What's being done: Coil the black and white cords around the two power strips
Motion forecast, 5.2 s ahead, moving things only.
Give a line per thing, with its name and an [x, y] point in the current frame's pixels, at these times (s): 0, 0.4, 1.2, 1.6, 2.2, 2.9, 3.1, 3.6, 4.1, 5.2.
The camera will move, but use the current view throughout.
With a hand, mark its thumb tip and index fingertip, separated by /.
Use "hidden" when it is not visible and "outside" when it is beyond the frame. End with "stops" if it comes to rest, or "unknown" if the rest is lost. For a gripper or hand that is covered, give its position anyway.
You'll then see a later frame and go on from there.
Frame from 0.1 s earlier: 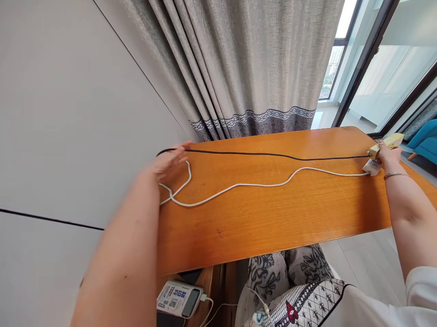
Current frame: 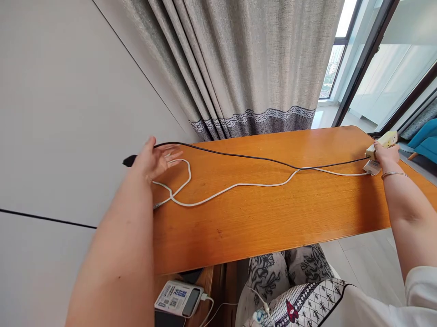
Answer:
yellow power strip with black cord: [384, 143] [368, 144] [363, 155] [363, 155] [363, 156] [316, 164] [306, 173] [300, 171] [276, 166] [241, 168]
white power strip with white cord: [373, 166] [373, 166] [373, 166] [373, 166] [377, 166] [326, 179] [319, 187] [312, 183] [279, 179] [255, 168]
left hand: [159, 135]/[183, 144] [183, 159]/[193, 173] [242, 169]/[239, 163] [263, 183]/[260, 165] [258, 175]/[255, 176] [257, 163]/[262, 146] [262, 153]/[278, 132] [291, 193]/[291, 188] [261, 152]/[254, 161] [201, 125]/[218, 137]

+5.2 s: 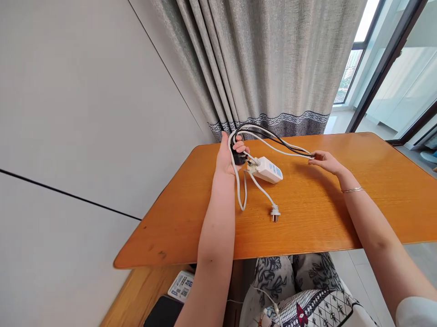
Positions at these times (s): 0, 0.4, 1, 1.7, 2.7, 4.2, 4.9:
yellow power strip with black cord: [255, 169] [254, 169] [265, 174] [286, 166] [291, 176] [286, 168] [290, 166]
white power strip with white cord: [269, 170] [269, 171] [274, 167] [286, 171] [287, 173] [287, 172] [290, 171]
left hand: [222, 128]/[237, 139] [223, 126]/[241, 136] [247, 129]/[260, 144] [302, 183]/[294, 159] [303, 172]/[293, 177] [276, 163]/[283, 159] [292, 173]/[288, 172]
right hand: [308, 163]/[308, 159] [308, 142]/[310, 145] [286, 165]/[301, 172] [309, 120]/[299, 144] [301, 138]/[288, 133] [287, 160]/[296, 166] [283, 159]/[290, 151]

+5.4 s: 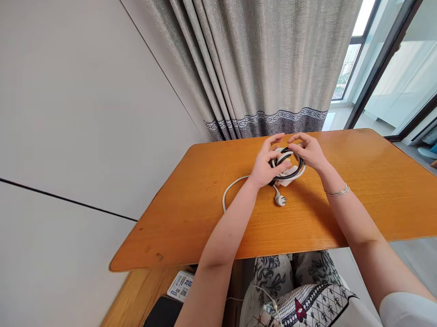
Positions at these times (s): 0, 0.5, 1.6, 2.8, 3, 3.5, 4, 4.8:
yellow power strip with black cord: [287, 167] [285, 167] [290, 180] [284, 186] [284, 185] [290, 185] [297, 180] [285, 177]
white power strip with white cord: [287, 174] [287, 174] [292, 188] [293, 189] [292, 188] [300, 187] [306, 179] [291, 180]
left hand: [294, 165]/[285, 166] [287, 152]/[282, 162] [299, 182]/[299, 152] [289, 184]/[288, 143] [282, 188]/[290, 142] [292, 169]/[287, 145] [299, 171]/[300, 150] [290, 167]/[286, 154]
right hand: [284, 145]/[287, 145] [279, 148]/[276, 143] [303, 128]/[298, 131] [296, 139]/[287, 134] [297, 138]/[289, 133] [306, 133]/[299, 128] [318, 122]/[312, 115] [287, 147]/[282, 143]

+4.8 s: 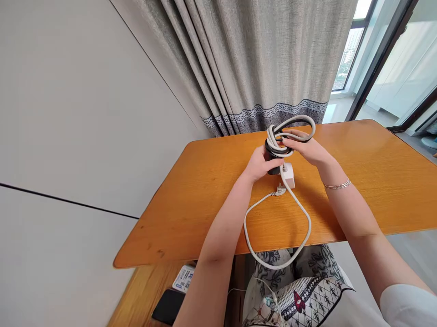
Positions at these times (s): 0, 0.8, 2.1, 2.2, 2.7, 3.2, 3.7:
yellow power strip with black cord: [282, 174] [320, 156] [260, 185] [261, 186] [283, 177] [294, 175] [292, 174]
white power strip with white cord: [288, 176] [332, 160] [278, 187] [276, 190] [291, 174] [303, 177] [304, 175]
left hand: [287, 162]/[283, 150] [289, 204]/[283, 194] [254, 132]/[241, 128] [260, 134]/[247, 128] [280, 167]/[276, 126] [299, 174]/[294, 148] [308, 176]/[286, 150]
right hand: [282, 141]/[277, 138] [356, 104]/[357, 101] [267, 161]/[261, 152] [263, 163]/[260, 152] [301, 116]/[301, 122] [320, 108]/[319, 117] [316, 109]/[314, 120]

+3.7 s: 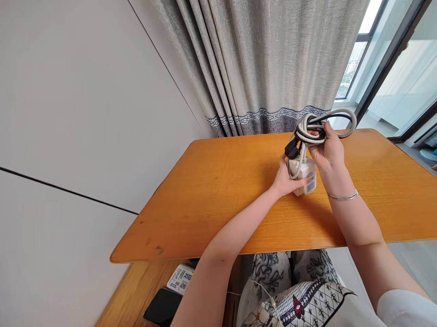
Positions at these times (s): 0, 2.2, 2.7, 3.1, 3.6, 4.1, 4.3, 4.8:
yellow power strip with black cord: [297, 176] [188, 191] stops
white power strip with white cord: [308, 178] [204, 186] stops
left hand: [311, 180]/[290, 153] [276, 171]/[270, 160] [278, 178]/[273, 165] [276, 177]/[272, 165] [276, 178]/[272, 166] [275, 178]/[273, 167] stops

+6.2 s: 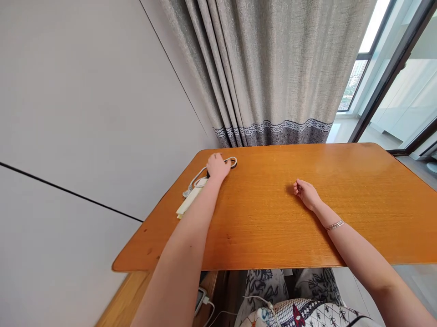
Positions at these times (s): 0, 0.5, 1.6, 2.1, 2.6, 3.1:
yellow power strip with black cord: [188, 203] [190, 201] [246, 186] [243, 186] [248, 184] [246, 182]
white power strip with white cord: [201, 184] [220, 192] [247, 199] [243, 199] [246, 196] [244, 194]
left hand: [229, 159]/[221, 154] [239, 162]/[237, 161] [288, 174]/[285, 174] [285, 172]/[286, 172] [293, 177]/[294, 176] [288, 172]/[289, 170]
right hand: [296, 179]/[296, 186] [293, 179]/[294, 186] [299, 174]/[290, 174] [296, 177]/[293, 176] [289, 182]/[291, 188] [290, 181]/[288, 190]

